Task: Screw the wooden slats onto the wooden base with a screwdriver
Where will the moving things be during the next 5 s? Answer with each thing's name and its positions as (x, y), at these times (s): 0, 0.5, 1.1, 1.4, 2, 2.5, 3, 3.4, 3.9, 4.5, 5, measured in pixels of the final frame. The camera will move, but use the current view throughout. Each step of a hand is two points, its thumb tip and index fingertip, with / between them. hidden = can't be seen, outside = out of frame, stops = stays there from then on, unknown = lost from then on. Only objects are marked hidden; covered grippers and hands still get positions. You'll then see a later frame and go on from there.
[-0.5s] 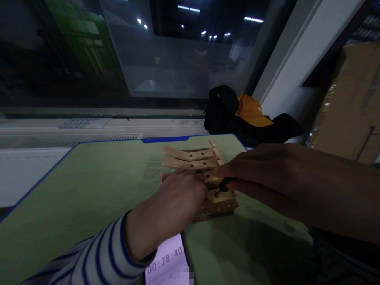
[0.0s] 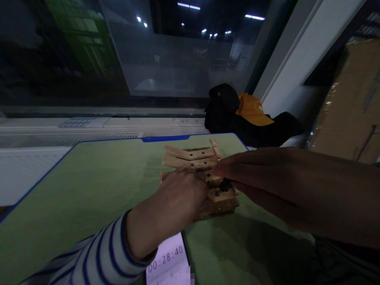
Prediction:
left hand: (210, 198)/(209, 204) (210, 199)/(210, 204) (211, 199)/(211, 204) (211, 200)/(209, 204) (211, 198)/(210, 202) (211, 199)/(209, 204) (213, 200)/(211, 198) (213, 198)/(210, 198) (213, 201)/(215, 202) (211, 200)/(212, 202) (211, 201)/(215, 197)
right hand: (241, 185)/(211, 177) (239, 185)/(218, 182) (237, 185)/(219, 181) (241, 185)/(211, 173) (236, 186)/(219, 182) unknown

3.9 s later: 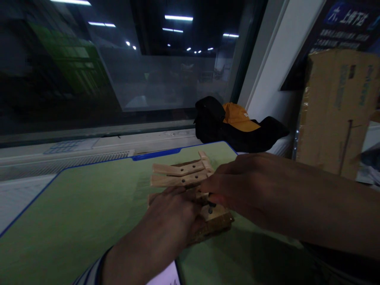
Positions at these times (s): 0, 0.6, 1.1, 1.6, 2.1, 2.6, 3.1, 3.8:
small black screwdriver: (211, 199) (213, 198) (211, 205) (219, 193) (215, 193) (212, 193) (211, 202) (208, 196)
right hand: (218, 196)/(212, 206) (221, 197)/(212, 202) (224, 202)/(208, 207) (220, 200)/(218, 199) unknown

